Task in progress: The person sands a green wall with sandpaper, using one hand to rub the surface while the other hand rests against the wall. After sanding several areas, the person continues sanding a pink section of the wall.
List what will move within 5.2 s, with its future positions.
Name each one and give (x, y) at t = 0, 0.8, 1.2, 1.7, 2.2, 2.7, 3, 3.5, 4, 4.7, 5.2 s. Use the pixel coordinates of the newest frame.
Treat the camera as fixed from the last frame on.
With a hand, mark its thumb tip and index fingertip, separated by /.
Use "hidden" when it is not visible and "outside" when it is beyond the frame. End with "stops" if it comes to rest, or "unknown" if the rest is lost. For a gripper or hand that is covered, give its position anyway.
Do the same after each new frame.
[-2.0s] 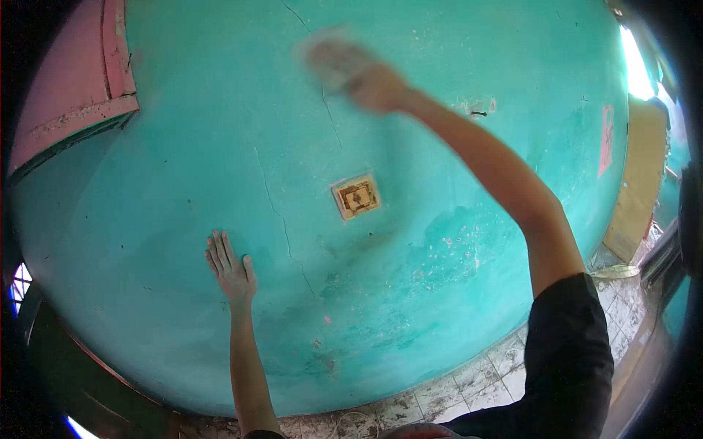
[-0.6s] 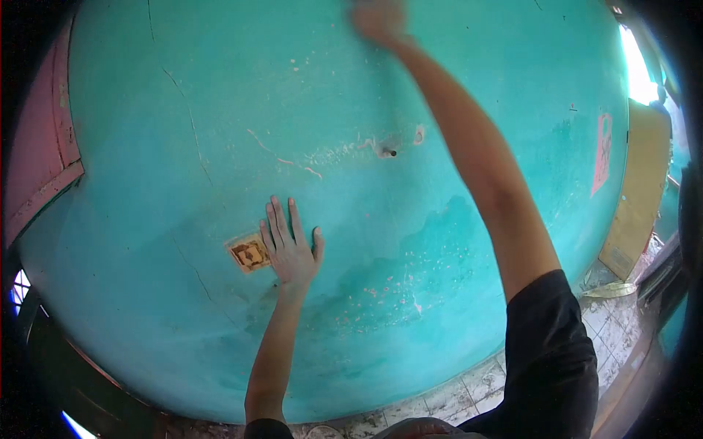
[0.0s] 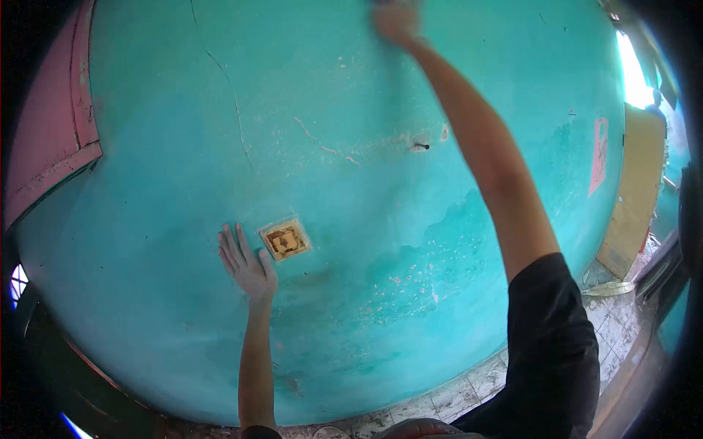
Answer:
sheet of sandpaper: hidden (288, 57) (218, 114) (248, 128) (365, 11) (417, 13) (443, 16) (431, 66) (390, 56) (501, 26) (441, 21)
left hand: (259, 250)/(239, 226) (258, 253)/(239, 230) (259, 253)/(240, 230) (261, 254)/(239, 231) (361, 220)/(343, 192) (392, 207)/(372, 185) (391, 208)/(372, 185) unknown
right hand: (374, 11)/outside (303, 77)/(275, 59) (230, 132)/(205, 108) (273, 134)/(241, 115) (371, 37)/(363, 16) (484, 19)/(485, 8) (457, 35)/(442, 21) (447, 78)/(433, 53) (411, 73)/(390, 48) (471, 32)/(468, 14) (435, 39)/(420, 15)

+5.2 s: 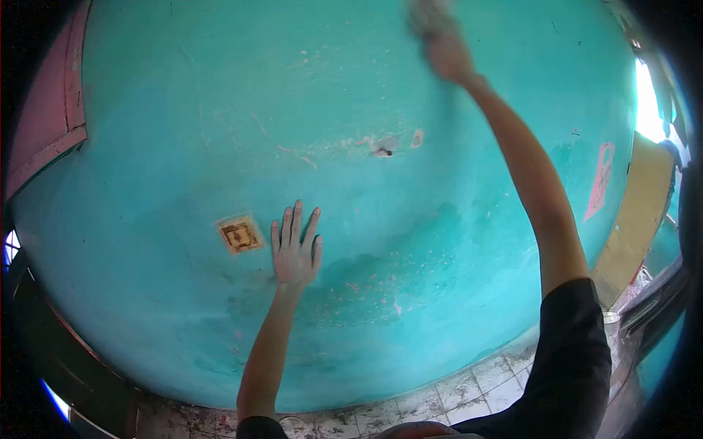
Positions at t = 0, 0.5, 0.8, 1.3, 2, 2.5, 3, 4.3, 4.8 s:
sheet of sandpaper: (432, 15) (401, 12) (389, 20) (437, 22) (384, 22) hidden hidden hidden (438, 3)
right hand: (424, 35)/(407, 7) (397, 27)/(385, 8) (377, 42)/(377, 13) (422, 33)/(428, 12) (403, 38)/(389, 14) outside (461, 0)/outside (448, 8)/outside (443, 13)/outside

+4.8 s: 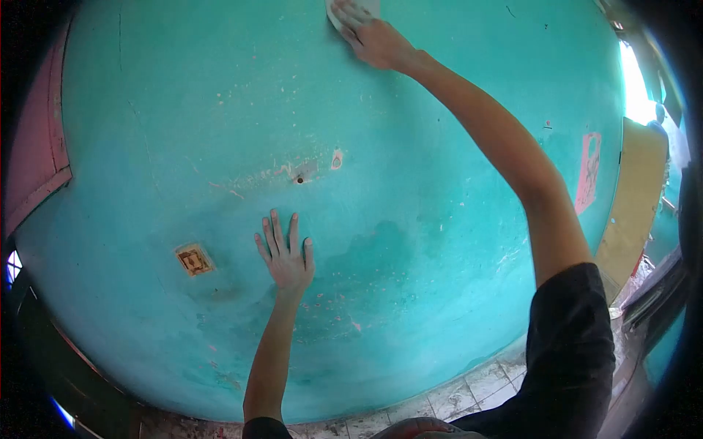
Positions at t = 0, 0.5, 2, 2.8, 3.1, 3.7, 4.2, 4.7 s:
sheet of sandpaper: (351, 11) hidden (454, 11) (374, 27) (381, 24) (394, 19) (404, 15) (363, 32)
left hand: (306, 238)/(294, 215) (305, 242)/(293, 218) (299, 245)/(292, 220) (275, 250)/(266, 224) (261, 247)/(250, 223) stops
right hand: (357, 20)/(345, 3) (372, 9)/outside (426, 21)/(421, 4) (366, 46)/(354, 21) outside (245, 37)/(245, 26) (365, 19)/(372, 5) (309, 10)/outside

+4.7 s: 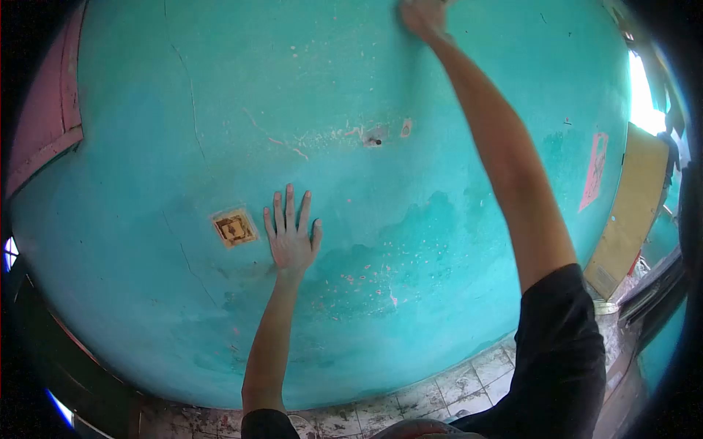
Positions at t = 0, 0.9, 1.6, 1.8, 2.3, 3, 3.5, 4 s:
sheet of sandpaper: (434, 18) (358, 47) (505, 36) (436, 30) (505, 53) (492, 338) (510, 328) (521, 338)
right hand: outside (363, 64)/(342, 38) (481, 34)/(480, 16) (428, 47)/(424, 26) (485, 56)/(494, 40) (499, 334)/(496, 335) (518, 320)/(517, 320) (526, 331)/(523, 328)

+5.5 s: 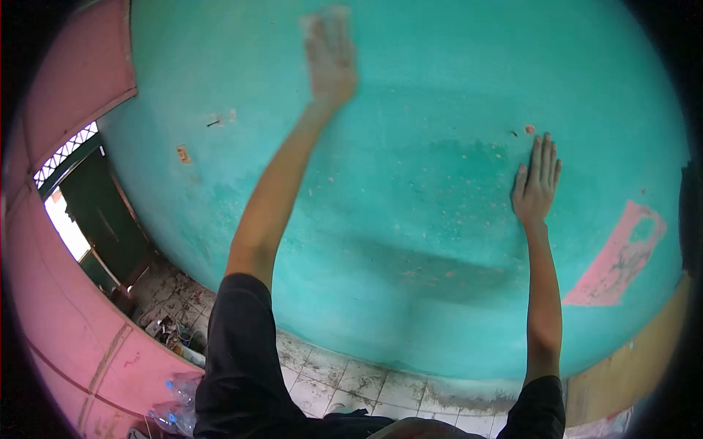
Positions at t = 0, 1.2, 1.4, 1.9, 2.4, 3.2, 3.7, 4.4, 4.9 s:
sheet of sandpaper: (327, 37) hidden hidden hidden (308, 39) (333, 59) (418, 113) (251, 60) (301, 22)
left hand: (347, 43)/(329, 14) (300, 32)/(297, 7) (292, 28)/(274, 9) (299, 25)/(287, 5) (316, 49)/(314, 25) (346, 82)/(342, 51) (419, 134)/(425, 103) (280, 48)/(260, 37) (333, 31)/(322, 8)
right hand: (526, 163)/(540, 137) (481, 141)/(515, 126) (479, 143)/(515, 126) (492, 117)/(508, 86) unknown

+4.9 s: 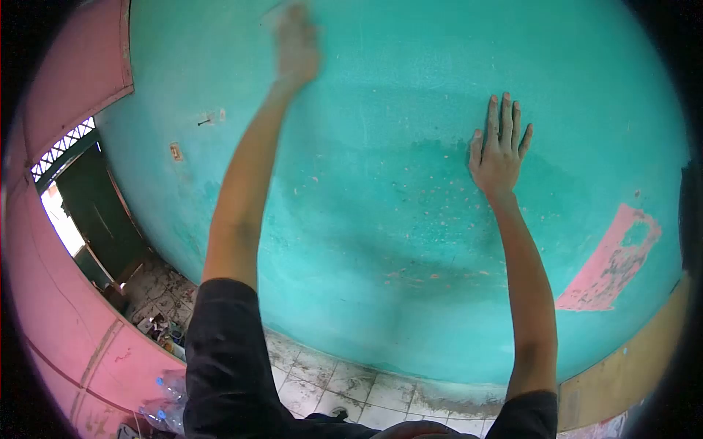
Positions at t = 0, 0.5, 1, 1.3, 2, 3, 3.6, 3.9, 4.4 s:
sheet of sandpaper: (287, 24) (362, 37) (383, 11) (229, 69) (339, 11) (428, 38) (344, 35) (256, 50) (334, 40)
left hand: (318, 32)/(308, 10) (369, 52)/(359, 20) (388, 25)/outside (248, 52)/(233, 48) (344, 16)/outside (418, 55)/(419, 25) (351, 44)/(343, 16) (285, 42)/(266, 30) (357, 53)/(351, 27)

